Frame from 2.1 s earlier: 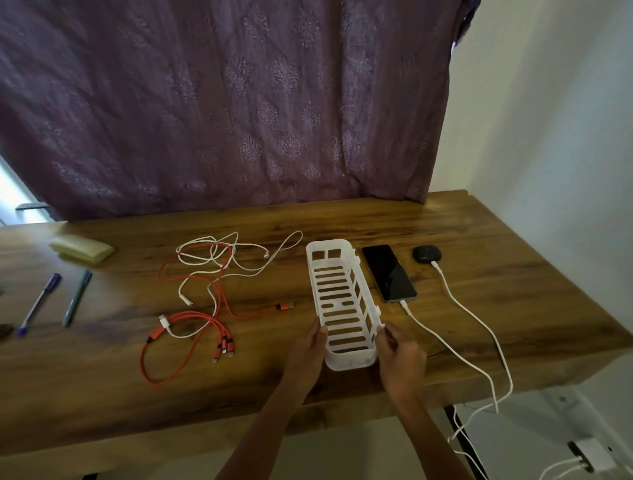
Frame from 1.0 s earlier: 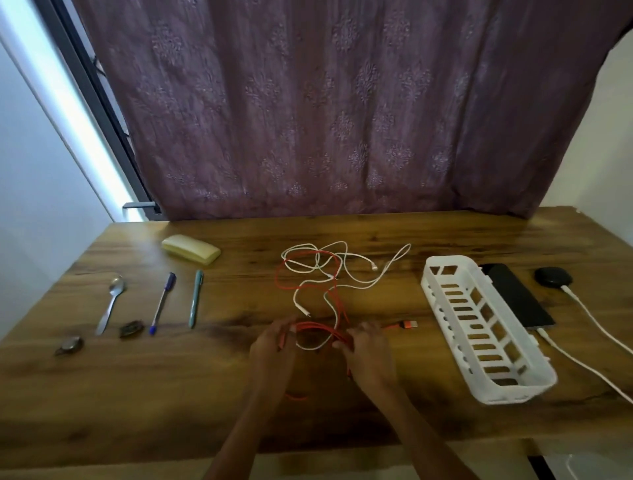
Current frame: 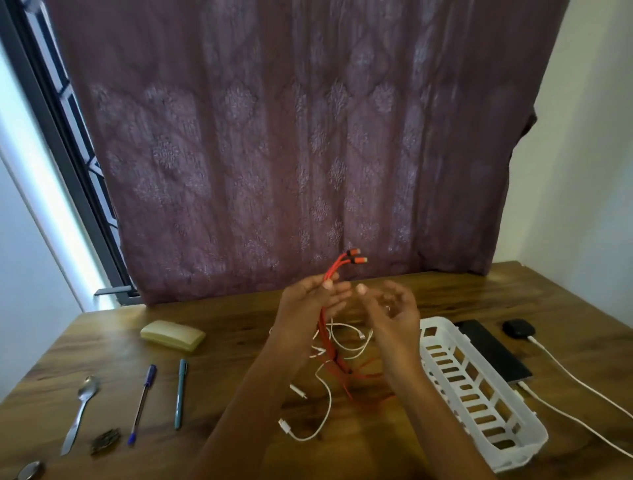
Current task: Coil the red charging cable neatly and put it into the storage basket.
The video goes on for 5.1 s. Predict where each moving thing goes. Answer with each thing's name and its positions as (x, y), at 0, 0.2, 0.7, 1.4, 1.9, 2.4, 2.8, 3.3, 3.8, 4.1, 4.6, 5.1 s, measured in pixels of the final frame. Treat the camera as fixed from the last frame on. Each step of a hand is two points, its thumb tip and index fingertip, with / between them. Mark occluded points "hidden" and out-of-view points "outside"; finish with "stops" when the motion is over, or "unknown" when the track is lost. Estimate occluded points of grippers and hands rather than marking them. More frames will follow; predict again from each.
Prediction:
red charging cable: (328, 307) (344, 299) (382, 228) (349, 201) (313, 211) (347, 226) (326, 208) (282, 222) (338, 235) (342, 229) (290, 214) (323, 231)
left hand: (333, 281)/(343, 275) (347, 262)/(349, 263) (356, 237)/(374, 250) (326, 151)/(342, 145) (312, 192)/(322, 198) (339, 201)/(370, 202) (302, 179)/(326, 170) (275, 194)/(284, 179) (340, 220)/(366, 222) (330, 203)/(368, 203) (285, 184)/(298, 169) (323, 220)/(342, 218)
right hand: (355, 291)/(370, 282) (345, 306)/(350, 305) (405, 224)/(400, 226) (354, 249)/(349, 263) (358, 226)/(355, 225) (351, 181)/(351, 179) (349, 221)/(341, 232) (334, 267)/(328, 266) (359, 189)/(347, 184) (361, 192)/(349, 198) (328, 270)/(321, 266) (341, 213)/(335, 212)

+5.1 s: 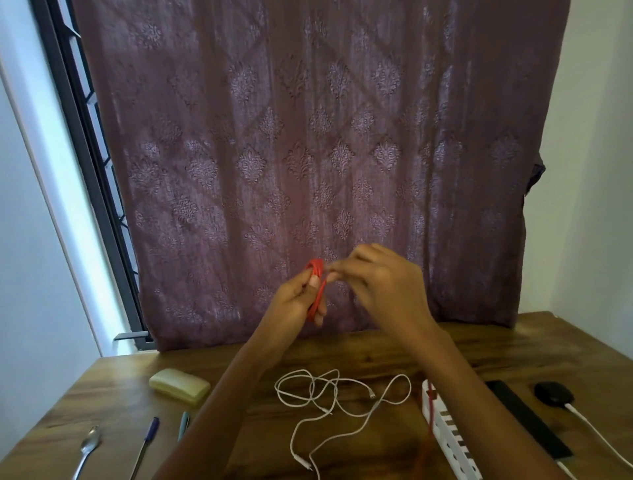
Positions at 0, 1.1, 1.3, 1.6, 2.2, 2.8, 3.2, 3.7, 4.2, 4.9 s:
red charging cable: (316, 287) (276, 278) (266, 275) (307, 310) (329, 306) (328, 305) (335, 303) (321, 302) (324, 299) (336, 321)
left hand: (317, 275)/(335, 274) (271, 256)/(286, 251) (286, 277)/(295, 282) (308, 294)/(326, 300) (303, 270)/(326, 286) (294, 272)/(318, 291) (298, 276)/(322, 296) (285, 275)/(310, 293) (284, 275)/(310, 287) (328, 281)/(337, 279)
right hand: (329, 271)/(325, 269) (312, 329)/(304, 317) (310, 331)/(305, 327) (343, 291)/(324, 291) (337, 296)/(327, 284) (332, 308)/(328, 291) (321, 314)/(331, 290) (350, 295)/(336, 303) (355, 290)/(346, 304) (357, 295)/(345, 307)

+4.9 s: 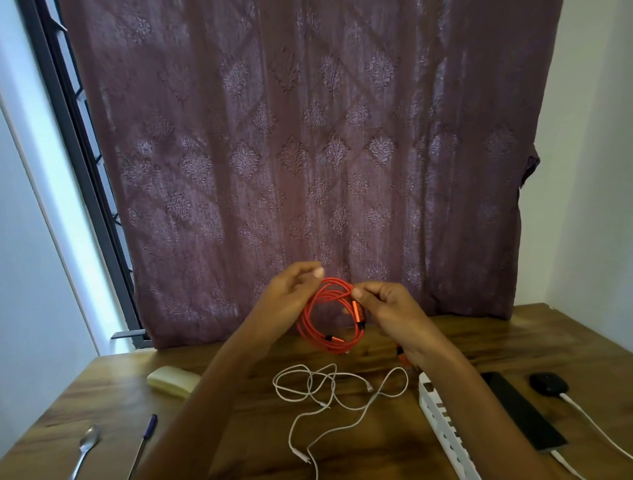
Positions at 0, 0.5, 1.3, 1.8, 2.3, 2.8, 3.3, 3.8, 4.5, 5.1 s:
red charging cable: (331, 315) (348, 324) (338, 308) (341, 305) (333, 303) (328, 292) (341, 325) (342, 323) (343, 332) (349, 310)
left hand: (323, 276)/(332, 274) (337, 286)/(331, 302) (312, 275)/(322, 258) (314, 271)/(322, 255) (305, 275)/(312, 256) (293, 271)/(304, 255) (329, 287)/(343, 301) (328, 291)/(345, 301) (334, 293)/(344, 278) (333, 281)/(340, 274)
right hand: (352, 289)/(340, 301) (359, 278)/(349, 277) (339, 307)/(340, 287) (343, 306)/(354, 278) (339, 292)/(340, 307) (361, 279)/(356, 272) (353, 286)/(346, 281) (349, 286)/(339, 282) (343, 285)/(341, 280) (363, 267)/(365, 268)

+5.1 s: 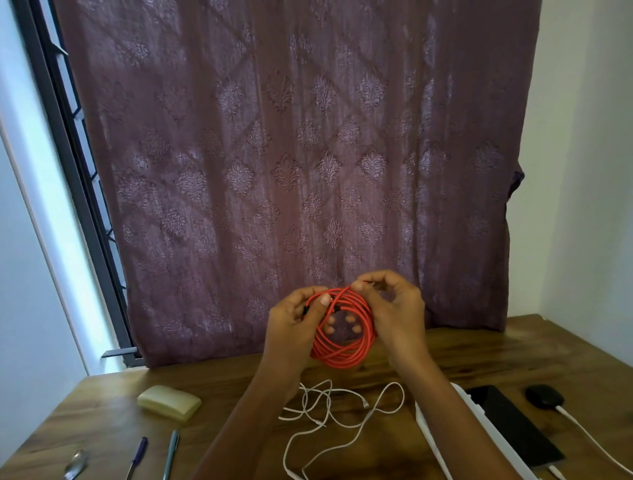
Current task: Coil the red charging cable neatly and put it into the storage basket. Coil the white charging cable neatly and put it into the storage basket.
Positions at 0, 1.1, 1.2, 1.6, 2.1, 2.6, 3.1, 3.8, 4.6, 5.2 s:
red charging cable: (340, 327) (346, 340) (359, 354) (454, 439) outside outside outside outside stops
white charging cable: (344, 443) (344, 443) (344, 443) (344, 443) (344, 443) (344, 443) (344, 443) (344, 443) (344, 443) (297, 409)
left hand: (325, 297)/(332, 290) (331, 311)/(341, 295) (347, 325)/(355, 307) (439, 412)/(445, 391) (463, 459)/(462, 440) (467, 468)/(455, 451) (468, 469)/(455, 451) (468, 468)/(452, 433) outside (253, 430)/(269, 443)
right hand: (354, 282)/(356, 283) (356, 320)/(340, 332) (369, 332)/(355, 344) (466, 432)/(457, 440) (526, 479)/outside outside outside outside/(477, 457) outside (298, 405)/(289, 408)

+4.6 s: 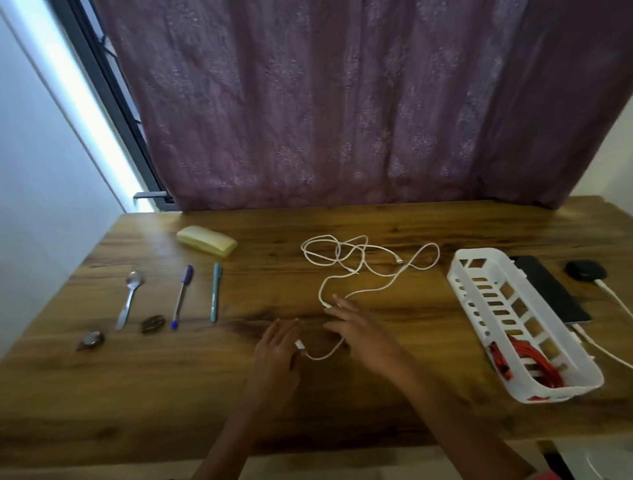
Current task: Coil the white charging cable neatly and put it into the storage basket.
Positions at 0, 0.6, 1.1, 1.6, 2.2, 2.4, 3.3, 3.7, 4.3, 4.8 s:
white charging cable: (358, 292) (340, 254) (352, 147) (357, 143) (371, 106) (362, 110) (330, 119) (354, 119) (359, 124) (373, 147)
left hand: (301, 351)/(306, 319) (306, 263)/(324, 276) (309, 57)/(334, 49) (364, 100)/(377, 95) (368, 51)/(405, 56) (354, 48)/(388, 40) (336, 53)/(346, 33) (364, 83)/(388, 61) (376, 95)/(383, 101) (376, 86)/(392, 103)
right hand: (345, 333)/(320, 315) (350, 247)/(341, 249) (365, 164)/(354, 184) (399, 131)/(377, 125) (402, 44)/(398, 37) (382, 76)/(362, 96) (355, 141)/(348, 146) (360, 132)/(353, 126) (383, 128)/(406, 115) (398, 83)/(392, 93)

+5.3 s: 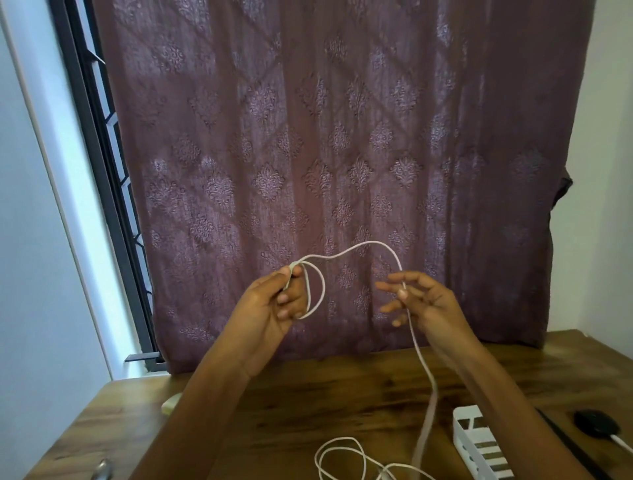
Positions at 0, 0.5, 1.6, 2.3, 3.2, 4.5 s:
white charging cable: (315, 277) (321, 278) (296, 281) (354, 319) (360, 329) (331, 317)
left hand: (290, 269)/(299, 276) (297, 266)/(307, 269) (301, 268)/(306, 248) (346, 291)/(357, 312) (351, 300)/(361, 314) (322, 307)/(340, 301)
right hand: (396, 291)/(389, 281) (398, 327)/(390, 317) (333, 327)/(326, 326) (350, 285)/(343, 285) (348, 289)/(355, 296) (351, 312)/(338, 312)

